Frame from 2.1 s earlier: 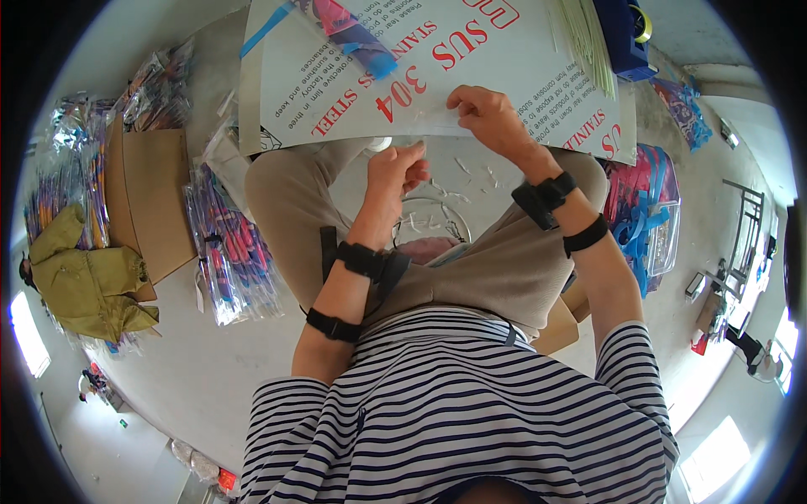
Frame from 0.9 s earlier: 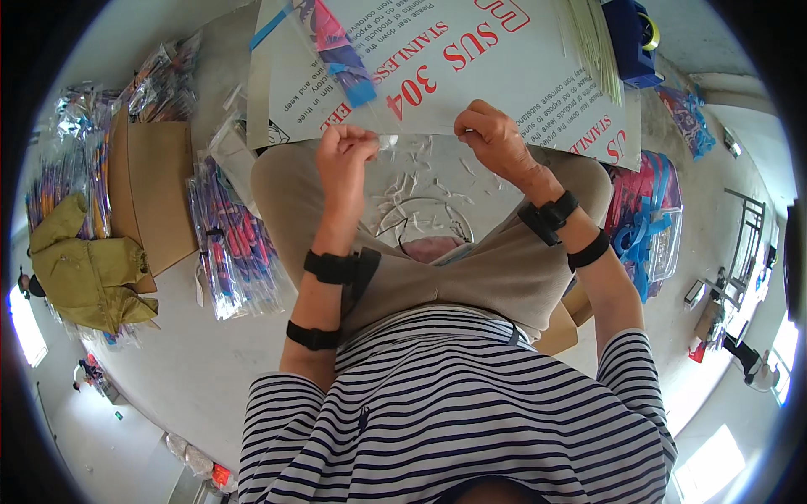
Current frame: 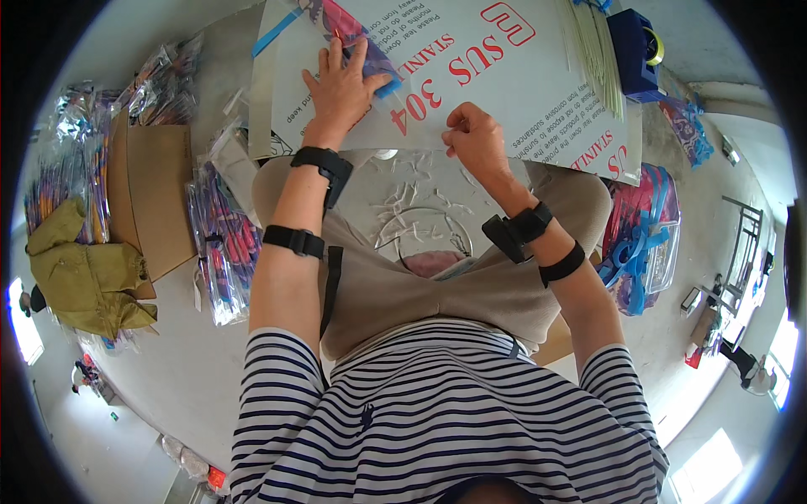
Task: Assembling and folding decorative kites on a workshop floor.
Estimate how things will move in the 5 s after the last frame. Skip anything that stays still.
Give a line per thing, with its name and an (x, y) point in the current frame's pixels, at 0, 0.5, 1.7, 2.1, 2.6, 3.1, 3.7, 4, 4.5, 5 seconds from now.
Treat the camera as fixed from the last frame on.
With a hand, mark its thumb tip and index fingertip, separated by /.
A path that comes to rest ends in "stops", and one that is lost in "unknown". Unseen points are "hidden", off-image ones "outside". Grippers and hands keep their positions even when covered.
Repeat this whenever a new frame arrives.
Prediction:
rolled kite in clear plastic sleeve: (351, 33) (345, 30) (346, 31) (347, 29) (337, 21) (341, 17) (340, 16) (338, 14) (323, 15) (167, 165)
left hand: (385, 73)/(360, 36) (389, 168)/(395, 142) (376, 127)/(370, 126) (370, 133)/(360, 124) (423, 179)/(401, 121) (414, 188)/(393, 133) (412, 185)/(399, 123) (401, 173)/(395, 127) (352, 115)/(352, 115) (198, 246)/(193, 228)
right hand: (442, 136)/(448, 125) (445, 145)/(423, 120) (416, 109)/(425, 103) (416, 110)/(426, 101) (404, 149)/(409, 106) (409, 152)/(418, 100) (412, 148)/(413, 103) (411, 152)/(411, 110) (396, 133)/(409, 128) (409, 177)/(414, 178)

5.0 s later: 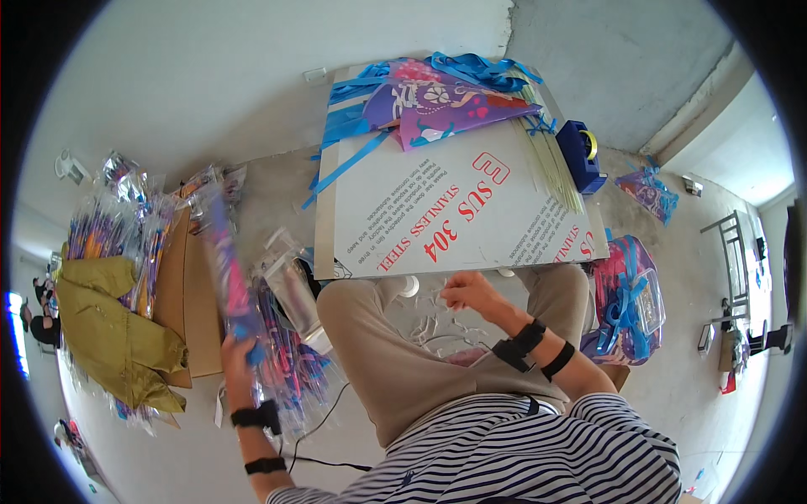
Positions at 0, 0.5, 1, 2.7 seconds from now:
purple princess kite with blue tails: (441, 106) (441, 106) (444, 112) (517, 138)
left hand: (253, 346)/(249, 331) (327, 203)/(318, 192) (399, 162)/(398, 159) (503, 13)/(494, 18)
right hand: (440, 293)/(442, 295) (475, 240)/(485, 245) (476, 237)/(483, 245) (559, 176)/(602, 137)

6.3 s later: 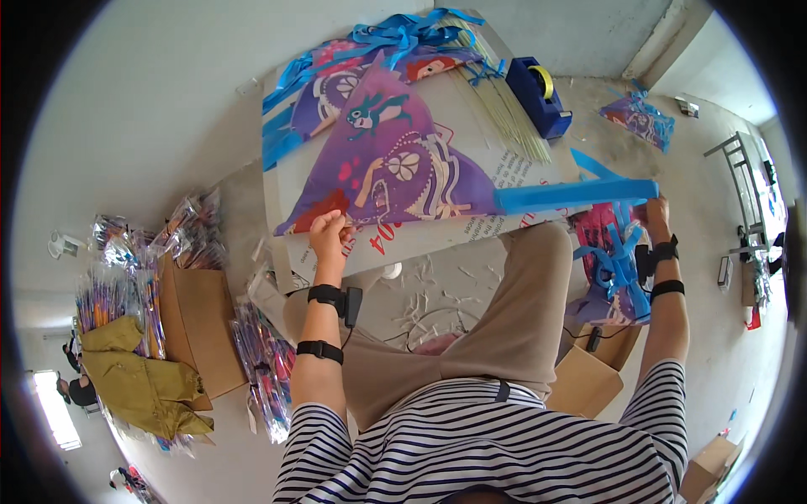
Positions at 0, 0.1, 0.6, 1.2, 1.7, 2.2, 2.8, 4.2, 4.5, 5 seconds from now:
purple princess kite with blue tails: (385, 157) (393, 168) (394, 167) (385, 169) (390, 165) (392, 172) (385, 168) (387, 173) stops
stack of purple kites with blue tails: (351, 76) (351, 76) (351, 76) (351, 76) (351, 76) (360, 60) stops
left hand: (338, 212)/(335, 210) (345, 221)/(342, 214) (357, 224)/(349, 218) (343, 250)/(335, 239) (336, 136)/(336, 147) (329, 65)/(321, 58) (380, 237)/(374, 206) (410, 268)/(388, 232) (411, 277)/(383, 232) (365, 268)/(321, 244)
right hand: (653, 186)/(645, 189) (649, 189)/(641, 195) (641, 201)/(647, 200) (401, 264)/(393, 227) (406, 259)/(397, 231) (401, 270)/(397, 240) (399, 263)/(393, 234) (404, 259)/(400, 226) (408, 259)/(405, 226) unknown

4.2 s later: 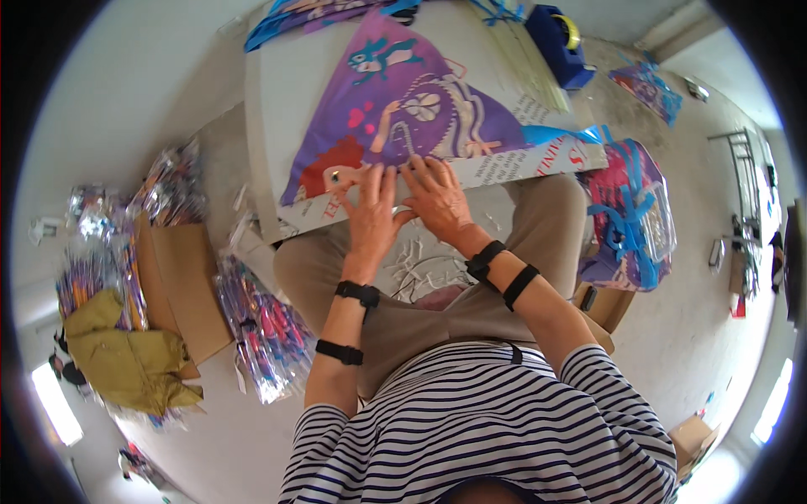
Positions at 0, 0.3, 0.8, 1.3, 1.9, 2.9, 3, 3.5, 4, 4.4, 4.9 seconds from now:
purple princess kite with blue tails: (393, 107) (391, 113) (388, 111) (388, 111) (394, 115) (400, 118) (400, 116) (400, 117) (394, 122) (394, 125) (379, 120)
left hand: (414, 213)/(391, 172) (414, 223)/(386, 172) (363, 212)/(313, 186) (295, 207)/(292, 192) (299, 201)/(300, 197) (325, 137)/(313, 137) (325, 138)/(313, 140) (330, 135)/(322, 142) (325, 140)/(318, 138) (325, 142)/(316, 138) (311, 145)/(301, 146)

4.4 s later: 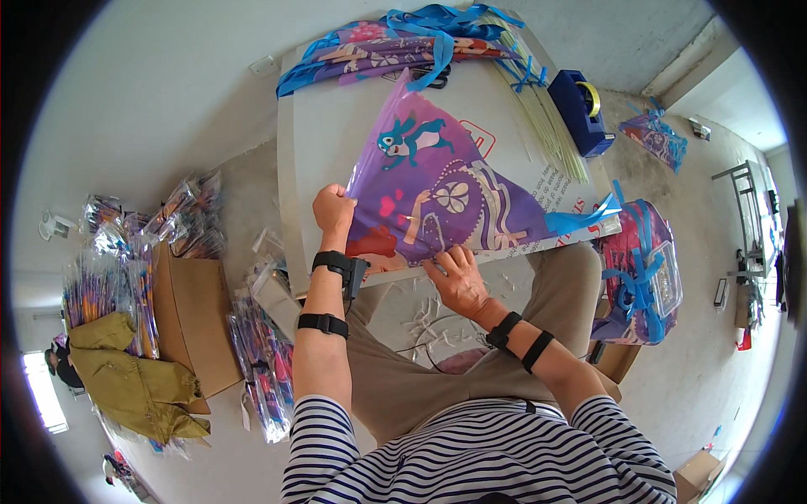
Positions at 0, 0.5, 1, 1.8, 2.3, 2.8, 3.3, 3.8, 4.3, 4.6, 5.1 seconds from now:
purple princess kite with blue tails: (422, 192) (408, 185) (409, 187) (410, 186) (405, 194) (408, 194) (406, 192) (410, 188) (413, 190) (416, 191) (405, 189)
left hand: (353, 201)/(344, 196) (339, 202)/(329, 203) (337, 197)/(329, 202) (337, 191)/(326, 192) (423, 297)/(388, 255) (386, 292)/(337, 260) (389, 286)/(350, 256) (413, 299)/(388, 255) (441, 276)/(436, 235) (491, 258)/(502, 224) (504, 266)/(509, 225)
right hand: (441, 279)/(427, 263) (425, 276)/(419, 258) (426, 281)/(419, 260) (424, 286)/(419, 259) (426, 277)/(420, 252) unknown

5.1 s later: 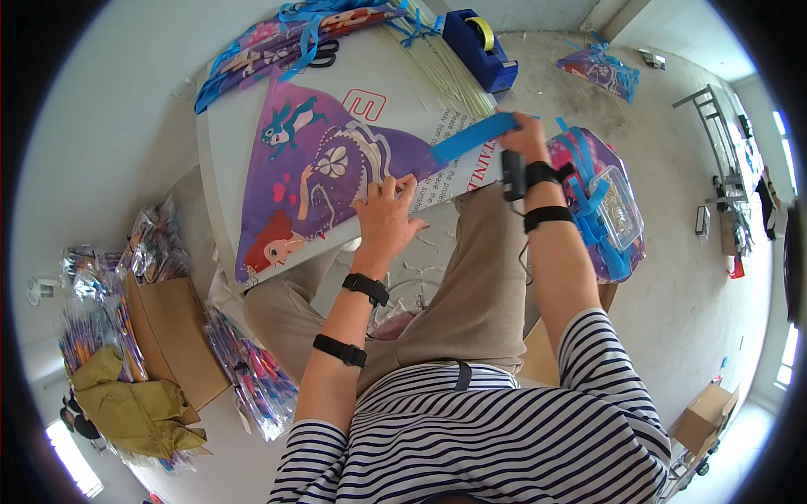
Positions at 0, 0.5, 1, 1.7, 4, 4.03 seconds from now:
left hand: (420, 223)/(413, 181) (427, 222)/(415, 181) (425, 223)/(415, 183) (425, 226)/(415, 180) (387, 180)/(378, 181) (386, 180)/(377, 181)
right hand: (500, 118)/(502, 120) (575, 14)/outside (290, 227)/(278, 219) (448, 160)/(444, 150) (425, 199)/(424, 168) (418, 203)/(418, 169)

